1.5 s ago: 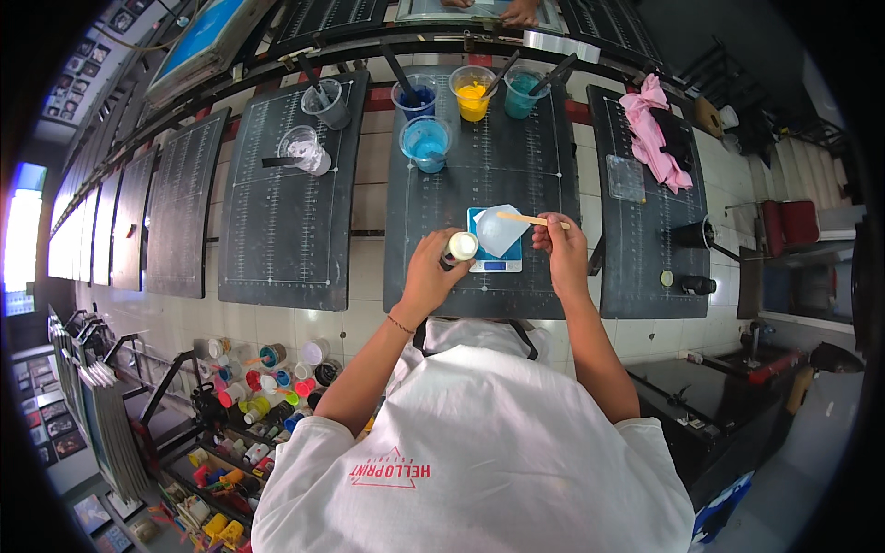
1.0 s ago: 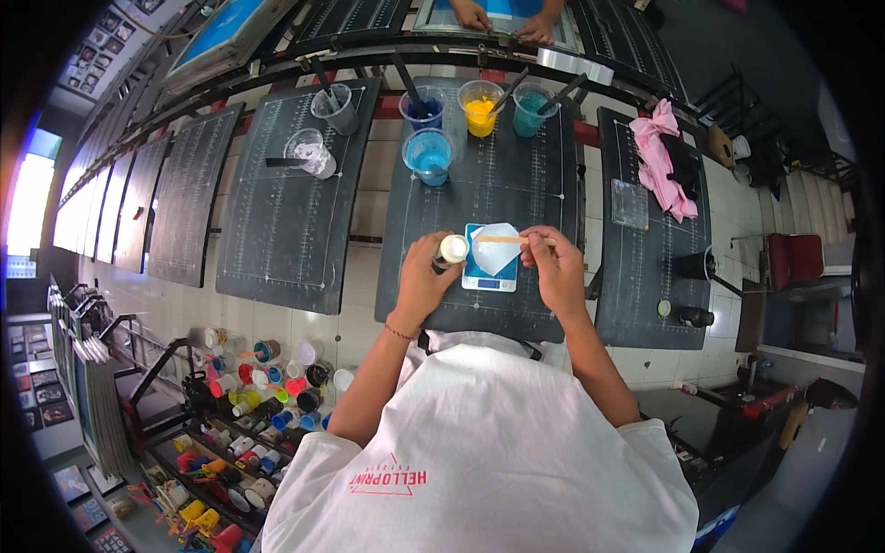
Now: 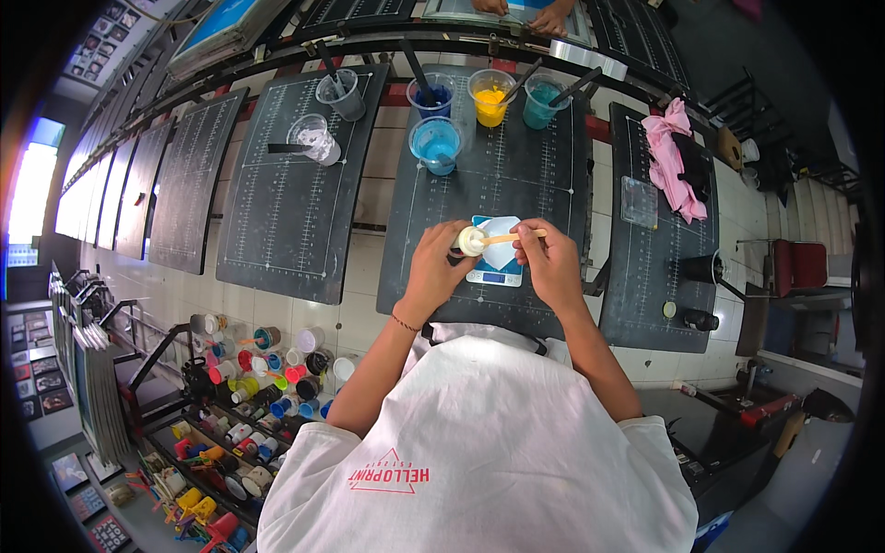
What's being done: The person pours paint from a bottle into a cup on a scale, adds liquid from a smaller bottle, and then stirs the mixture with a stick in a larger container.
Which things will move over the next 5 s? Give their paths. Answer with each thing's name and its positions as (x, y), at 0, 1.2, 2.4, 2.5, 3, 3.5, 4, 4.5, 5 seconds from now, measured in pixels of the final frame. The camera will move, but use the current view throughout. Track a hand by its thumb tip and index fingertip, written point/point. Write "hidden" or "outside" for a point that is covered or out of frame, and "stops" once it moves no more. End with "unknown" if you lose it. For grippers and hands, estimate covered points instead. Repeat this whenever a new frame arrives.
small dark bottle with white top: (467, 243) (454, 238) (436, 243) (437, 245) (439, 247) (439, 248) (440, 248) (454, 243) (456, 242)
wooden stick: (506, 238) (517, 232) (531, 230) (531, 232) (525, 237) (519, 239) (519, 241) (521, 230) (490, 241)
left hand: (476, 258)/(472, 229) (465, 252)/(455, 224) (450, 254)/(436, 231) (451, 256)/(437, 232) (455, 257)/(440, 232) (455, 258)/(439, 234) (456, 256)/(441, 233) (468, 255)/(453, 227) (471, 255)/(457, 226)
right hand: (521, 226)/(511, 233) (526, 234)/(526, 232) (551, 226)/(539, 229) (550, 227)/(540, 231) (539, 231)/(532, 234) (532, 231)/(525, 236) (535, 234)/(526, 237) (542, 225)/(528, 227) (507, 244)/(504, 238)

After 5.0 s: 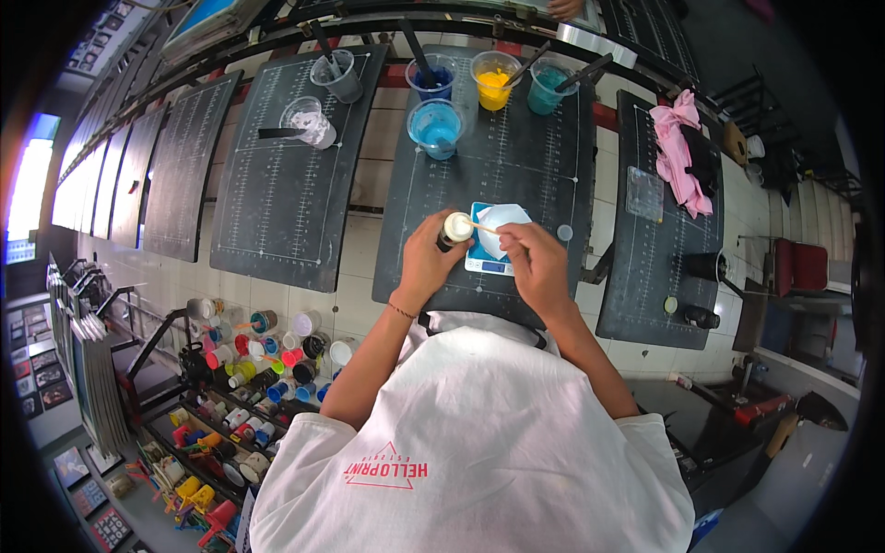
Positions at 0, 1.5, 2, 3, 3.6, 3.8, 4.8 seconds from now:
small dark bottle with white top: (455, 229) (447, 228) (448, 228) (457, 227) (442, 223) (440, 221) (437, 211)
wooden stick: (491, 231) (518, 230) (525, 229) (513, 220) (531, 219) (490, 211) (457, 187)
left hand: (471, 243)/(456, 213) (463, 241)/(448, 214) (463, 240)/(448, 214) (472, 240)/(459, 211) (458, 234)/(442, 209) (456, 232)/(440, 208) (455, 221)/(436, 199)
right hand: (509, 234)/(506, 228) (532, 225)/(524, 229) (544, 227)/(534, 227) (530, 217)/(520, 217) (557, 214)/(541, 215) (510, 204)/(499, 206) (466, 182)/(476, 180)

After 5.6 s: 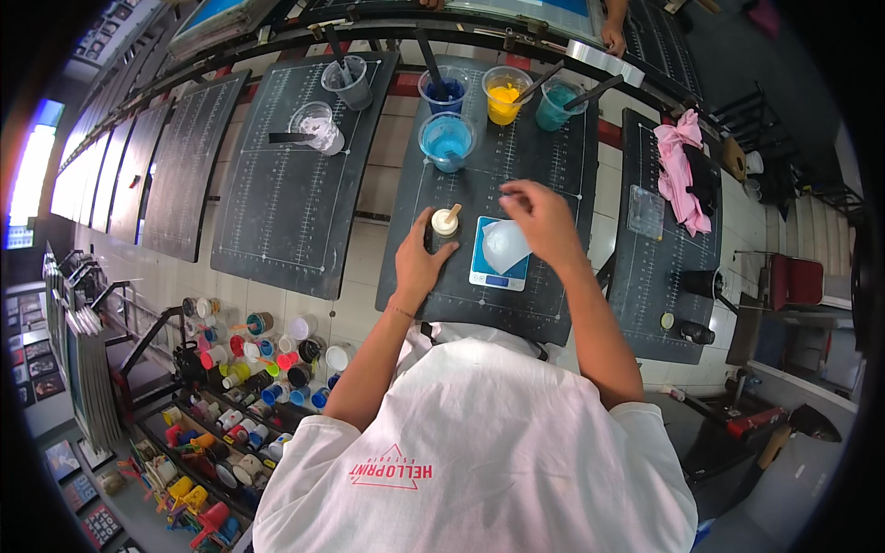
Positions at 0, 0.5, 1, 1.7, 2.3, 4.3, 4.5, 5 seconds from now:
clear cup of white paint: (317, 129) (317, 129) (317, 129) (317, 129) (317, 129) (313, 127) (302, 126) (322, 230)
black stirring spatula: (290, 137) (290, 137) (290, 137) (290, 137) (290, 137) (294, 141) (268, 138) (266, 226)
left hand: (454, 242)/(433, 215) (462, 271)/(460, 271) (445, 294)/(442, 296) (435, 294)/(430, 294) (427, 288)/(422, 288) (340, 137)/(315, 133) (325, 132)/(309, 129) (352, 246)/(331, 217)
right hand: (503, 204)/(502, 195) (528, 223)/(530, 215) (543, 124)/(580, 104) (543, 114)/(569, 99) (542, 118)/(568, 103) (596, 191)/(630, 170) (612, 231)/(641, 213) (515, 229)/(504, 214)

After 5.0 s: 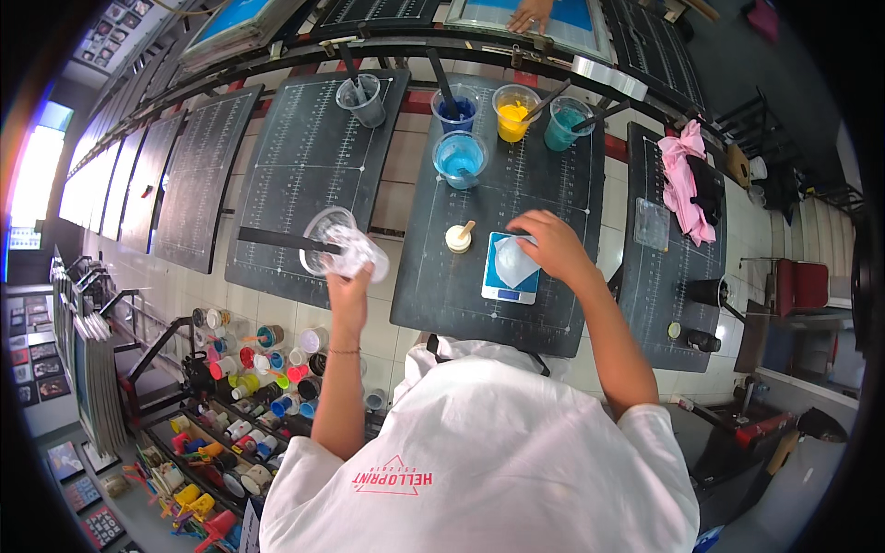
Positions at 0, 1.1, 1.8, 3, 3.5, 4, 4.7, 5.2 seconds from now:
translucent white plastic weighing sheet: (514, 261) (515, 263) (521, 263) (573, 243) stops
clear cup of white paint: (342, 246) (428, 290) (435, 290) (387, 252) (381, 229) (384, 222) stops
black stirring spatula: (288, 241) (395, 260) (404, 259) (351, 225) (349, 204) (351, 196) stops
left hand: (368, 261)/(347, 233) (448, 318)/(429, 281) (452, 317)/(435, 277) (413, 275)/(394, 244) (408, 254)/(386, 224) (410, 247)/(389, 219) stops
right hand: (525, 244)/(515, 230) (506, 246)/(501, 243) (529, 241)/(527, 235) (596, 244)/(596, 249) (598, 246)/(597, 253) (595, 247)/(595, 253) (594, 251)/(594, 258) (594, 253)/(594, 262)

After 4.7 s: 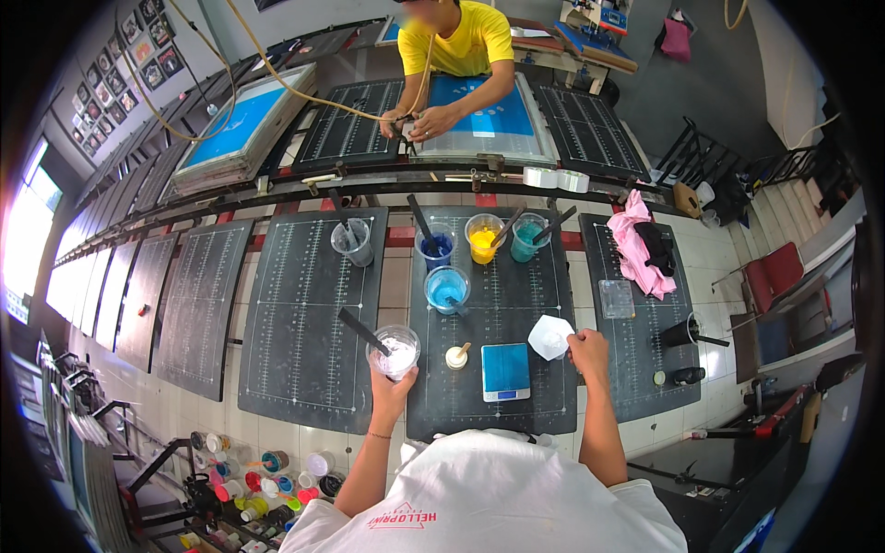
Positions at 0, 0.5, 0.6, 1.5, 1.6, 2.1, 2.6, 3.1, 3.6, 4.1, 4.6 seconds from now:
translucent white plastic weighing sheet: (550, 337) (551, 338) (551, 338) (550, 340) (550, 341) (554, 331) (592, 314) (592, 297) (580, 285) (579, 274) (588, 269)
clear cup of white paint: (394, 353) (393, 353) (394, 353) (393, 352) (393, 353) (430, 383) (532, 366) (552, 320) (552, 305) (553, 293) (542, 330)
black stirring spatula: (365, 332) (364, 333) (365, 333) (365, 334) (365, 335) (375, 353) (527, 328) (548, 284) (550, 268) (548, 251) (525, 298)
left hand: (415, 369)/(392, 347) (415, 370)/(393, 348) (415, 370)/(393, 348) (414, 371)/(392, 349) (414, 371)/(391, 349) (449, 409)/(419, 355) (531, 397)/(523, 352) (557, 345)/(536, 309) (564, 324)/(539, 294) (566, 313)/(541, 285) (550, 354)/(525, 316)
right hand: (572, 338)/(573, 344) (572, 340)/(574, 347) (573, 340)/(574, 347) (572, 340)/(574, 347) (572, 340)/(574, 347) (576, 328)/(579, 334) (613, 312)/(615, 319) (615, 284)/(622, 286) (599, 265)/(604, 260) (597, 257)/(598, 249) (604, 266)/(606, 272)

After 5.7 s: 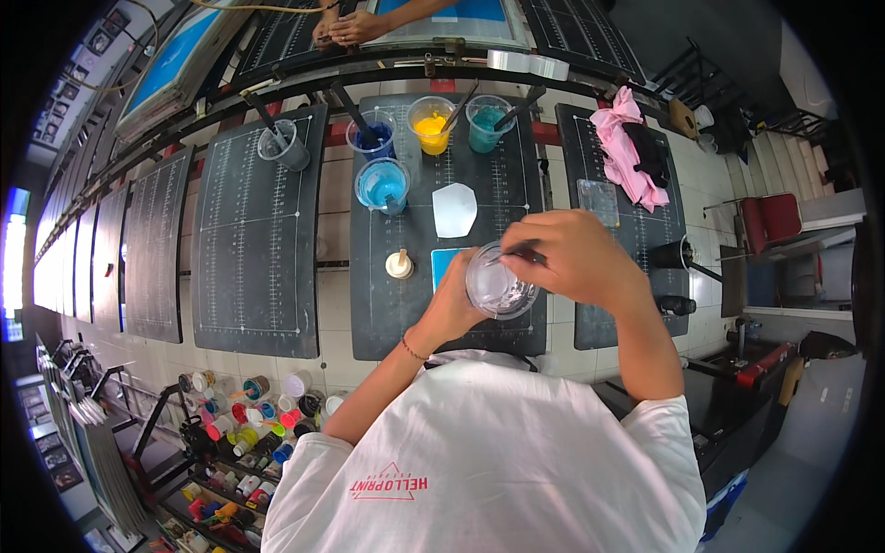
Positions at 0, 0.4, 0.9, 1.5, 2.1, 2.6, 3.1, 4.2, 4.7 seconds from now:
clear cup of white paint: (501, 281) (504, 277) (517, 278) (523, 265) (527, 251) (542, 239) (521, 236) (508, 227) (505, 234)
black stirring spatula: (523, 252) (551, 285) (555, 300) (553, 266) (567, 260) (598, 247) (588, 258) (558, 258) (554, 255)
left hand: (501, 308)/(484, 251) (512, 301)/(491, 250) (519, 303)/(503, 250) (519, 283)/(507, 233) (527, 275)/(513, 226) (544, 268)/(525, 219) (495, 219)/(533, 218) (463, 195)/(486, 195) (472, 202)/(495, 204)
right hand: (515, 262)/(513, 250) (536, 287)/(530, 278) (534, 301)/(538, 292) (539, 267)/(543, 261) (556, 256)/(560, 252) (590, 246)/(587, 245) (581, 255)/(577, 244) (549, 246)/(548, 239) (545, 244)/(545, 237)

